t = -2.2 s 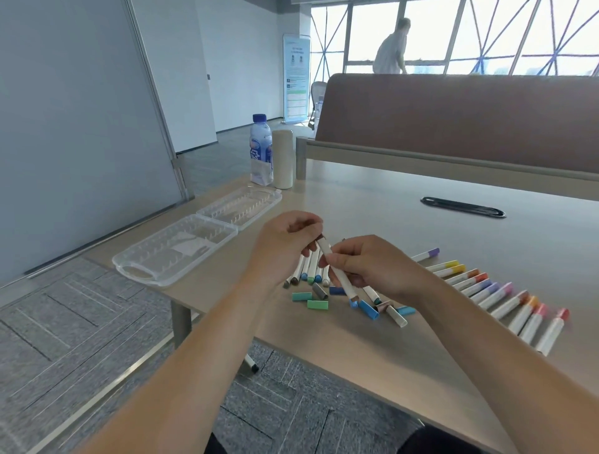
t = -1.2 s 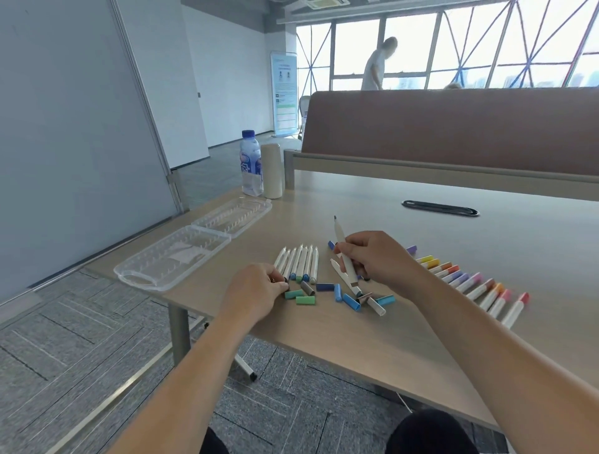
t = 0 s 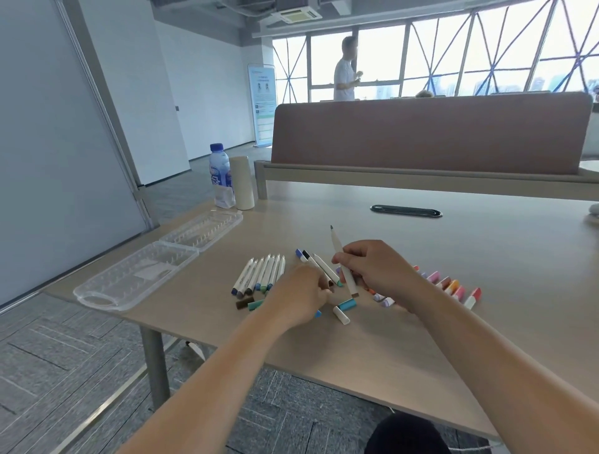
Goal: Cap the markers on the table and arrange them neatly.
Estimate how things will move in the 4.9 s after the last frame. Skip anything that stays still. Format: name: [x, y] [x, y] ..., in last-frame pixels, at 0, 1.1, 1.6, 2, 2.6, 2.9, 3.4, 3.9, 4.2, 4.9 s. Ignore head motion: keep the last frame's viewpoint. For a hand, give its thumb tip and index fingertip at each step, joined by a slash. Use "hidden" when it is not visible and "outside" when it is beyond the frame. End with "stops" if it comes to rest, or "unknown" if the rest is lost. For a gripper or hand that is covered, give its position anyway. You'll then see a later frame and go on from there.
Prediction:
white marker with light brown tip: [344, 263] [289, 292] [293, 287] [301, 260] [309, 274] hidden hidden hidden hidden hidden
light brown marker cap: hidden [264, 251] [268, 257] [281, 231] [292, 257] hidden hidden hidden hidden hidden
white marker with green tip: [268, 272] [268, 272] [268, 272] [268, 272] [268, 272] [268, 272] [271, 263] [274, 251] [286, 264] [284, 283]
green marker cap: [267, 309] [267, 309] [267, 309] [267, 309] [267, 309] [267, 309] [267, 309] [267, 309] [274, 307] [261, 253]
left hand: [328, 288]/[324, 292] [255, 246]/[257, 244] [261, 249]/[260, 250] [256, 234]/[258, 224] [241, 253]/[251, 255] [232, 256]/[242, 257] [221, 260]/[230, 262] [265, 291]/[262, 291] [277, 306]/[274, 301] [256, 253]/[260, 250]
right hand: [340, 255]/[339, 268] [277, 283]/[279, 297] [278, 274]/[283, 290] [290, 249]/[291, 249] [303, 257]/[308, 259] [271, 265]/[275, 268] [270, 266]/[267, 265] [275, 256]/[279, 270] [286, 270]/[286, 271] [275, 278]/[275, 276]

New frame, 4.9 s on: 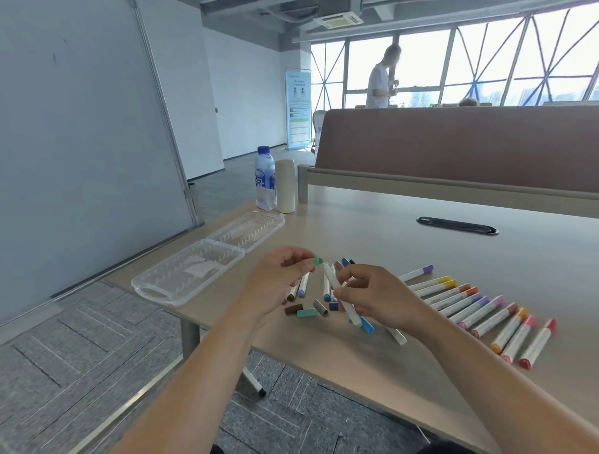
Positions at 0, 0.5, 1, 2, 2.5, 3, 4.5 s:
white marker with green tip: [343, 296] [344, 296] [371, 261] [350, 284] stops
green marker cap: [317, 261] [321, 260] [352, 228] [336, 268] stops
white marker with mint tip: hidden hidden hidden [368, 280] [368, 280] [377, 278] [333, 283]
mint green marker cap: [306, 313] [306, 313] [306, 313] [306, 313] [306, 313] [306, 313] [306, 257]
left hand: [312, 261]/[317, 258] [322, 255]/[321, 251] [330, 257]/[337, 237] [308, 264]/[320, 265] [329, 267]/[344, 268] [321, 264]/[335, 265] [296, 259]/[304, 256]
right hand: [332, 288]/[332, 287] [334, 286]/[329, 287] [362, 246]/[359, 252] [353, 265]/[357, 272] [384, 272]/[385, 275] [380, 279]/[380, 275] [332, 285]/[329, 277]

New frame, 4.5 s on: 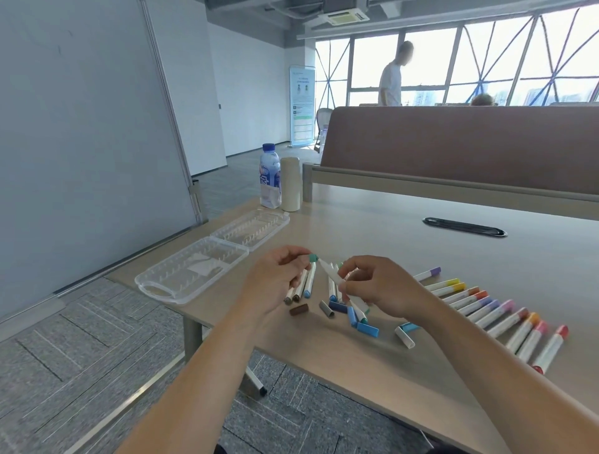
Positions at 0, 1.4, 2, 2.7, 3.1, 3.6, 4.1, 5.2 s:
white marker with mint tip: [343, 286] [382, 272] hidden hidden [378, 282] [378, 282] hidden hidden
mint green marker cap: [313, 257] [367, 248] hidden hidden [364, 265] stops
white marker with pale gray tip: [342, 286] [342, 286] [342, 286] [325, 277] [372, 254] [437, 276] [421, 286] [385, 303]
pale gray marker cap: [404, 338] [404, 338] [404, 338] [404, 338] [404, 338] [403, 337] [380, 265] [356, 264]
left hand: [302, 259]/[311, 257] [335, 261]/[351, 260] [305, 260]/[319, 258] [292, 265]/[307, 266] [355, 287]/[360, 291] [415, 340]/[415, 335] [377, 264]/[388, 259] [346, 254]/[358, 256]
right hand: [339, 286]/[336, 278] [374, 265]/[381, 274] [361, 272]/[361, 278] [334, 279]/[335, 279] [372, 265]/[373, 276] [424, 278]/[431, 281] [407, 285]/[406, 277] [369, 298]/[364, 282]

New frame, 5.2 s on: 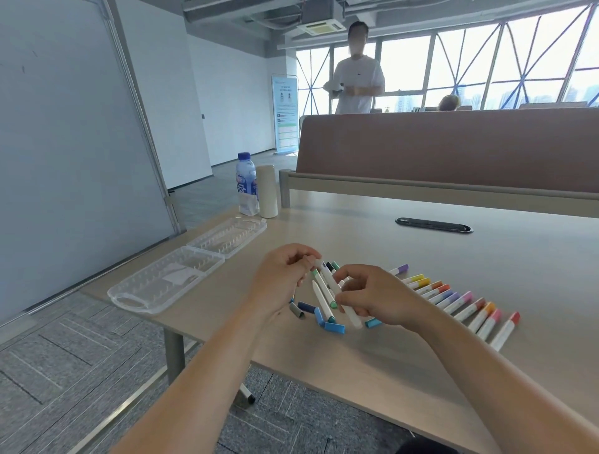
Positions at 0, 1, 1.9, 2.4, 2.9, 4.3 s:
white marker with pale gray tip: [343, 300] [314, 278] hidden hidden [293, 283] [293, 283]
pale gray marker cap: [320, 265] [303, 254] hidden hidden [304, 266] hidden
white marker with blue tip: [294, 284] [294, 284] [290, 283] [291, 278] [339, 268] [344, 303]
blue marker cap: [334, 328] [334, 328] [334, 328] [334, 328] [334, 328] [314, 274]
left hand: [310, 256]/[320, 257] [254, 253]/[269, 249] [250, 262]/[262, 264] [249, 261]/[260, 265] [327, 310]/[328, 311] [307, 266]/[316, 265]
right hand: [331, 296]/[326, 281] [310, 275]/[313, 273] [297, 276]/[301, 280] [294, 274]/[300, 275] [340, 276]/[343, 279] [334, 297]/[327, 289]

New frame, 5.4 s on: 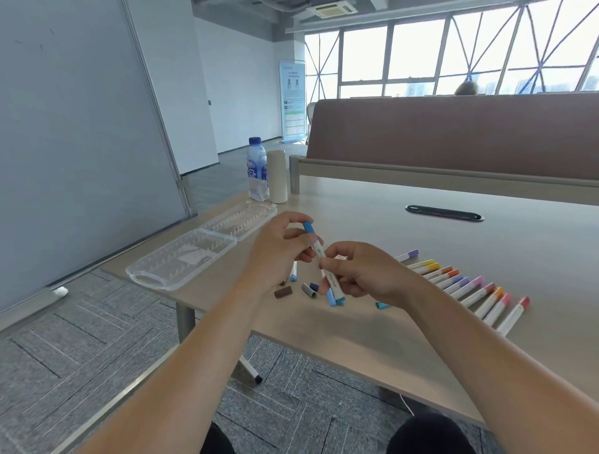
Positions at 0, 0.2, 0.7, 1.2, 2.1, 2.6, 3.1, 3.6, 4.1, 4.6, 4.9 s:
white marker with blue tip: [327, 267] [327, 266] [323, 265] [325, 265] [310, 260] [313, 264] [316, 268] stops
blue marker cap: [309, 228] [307, 229] [306, 226] [308, 227] [299, 239] [304, 243] [308, 246] [313, 249] stops
white marker with light blue tip: [294, 271] [294, 271] [294, 271] [294, 271] [294, 271] [294, 271] [303, 249] [374, 247] [368, 254] [353, 279] [353, 282]
light blue marker cap: [331, 298] [331, 298] [331, 298] [331, 298] [331, 298] [331, 298] [331, 298] [328, 276] [324, 254] [323, 247] [326, 254]
left hand: [311, 236]/[312, 223] [308, 233]/[310, 223] [304, 229]/[310, 218] [292, 229]/[310, 218] [259, 247]/[273, 246] [256, 248]/[269, 248] [266, 252]/[276, 253] [342, 303]/[334, 291] [323, 261]/[329, 249] [311, 249]/[320, 248] [316, 247]/[326, 246]
right hand: [321, 260]/[323, 269] [321, 258]/[322, 266] [320, 262]/[311, 270] [320, 259]/[315, 271] [307, 258]/[315, 259] [305, 256]/[306, 262] [302, 257]/[308, 257] [369, 253]/[372, 255] [361, 260]/[367, 264] [344, 274]/[339, 261] [345, 278]/[339, 265]

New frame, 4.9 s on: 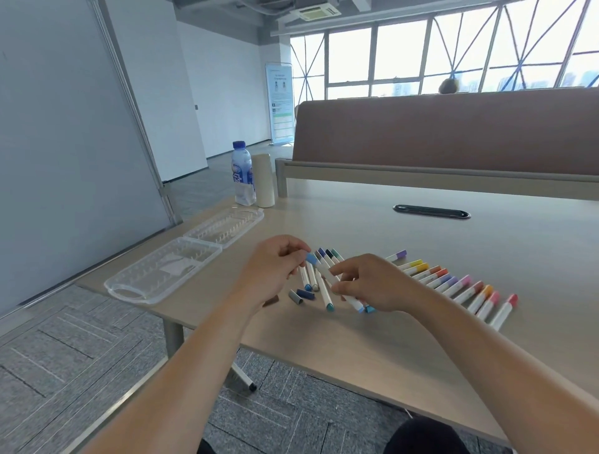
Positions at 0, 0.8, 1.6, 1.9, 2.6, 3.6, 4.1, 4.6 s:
white marker with light blue tip: [339, 287] [335, 267] [285, 270] [285, 270] [285, 270] hidden hidden hidden
light blue marker cap: [312, 259] [319, 243] hidden hidden [282, 256] stops
white marker with teal tip: [324, 291] [324, 291] [324, 291] [324, 291] hidden [289, 260] [292, 263] [302, 271]
teal marker cap: [369, 309] [369, 309] [369, 309] [369, 309] [370, 307] [314, 251] [316, 242] [318, 229]
left hand: [300, 252]/[310, 252] [285, 250]/[299, 244] [269, 258]/[282, 259] [304, 263]/[310, 272] [332, 282]/[315, 283] [288, 273]/[289, 267] [289, 277]/[293, 272] [295, 284]/[301, 279]
right hand: [331, 284]/[325, 270] [327, 260]/[332, 264] [297, 257]/[308, 262] [340, 255]/[343, 262] [371, 309]/[367, 303] [318, 250]/[310, 244] [319, 239]/[316, 233] [326, 225]/[321, 218]

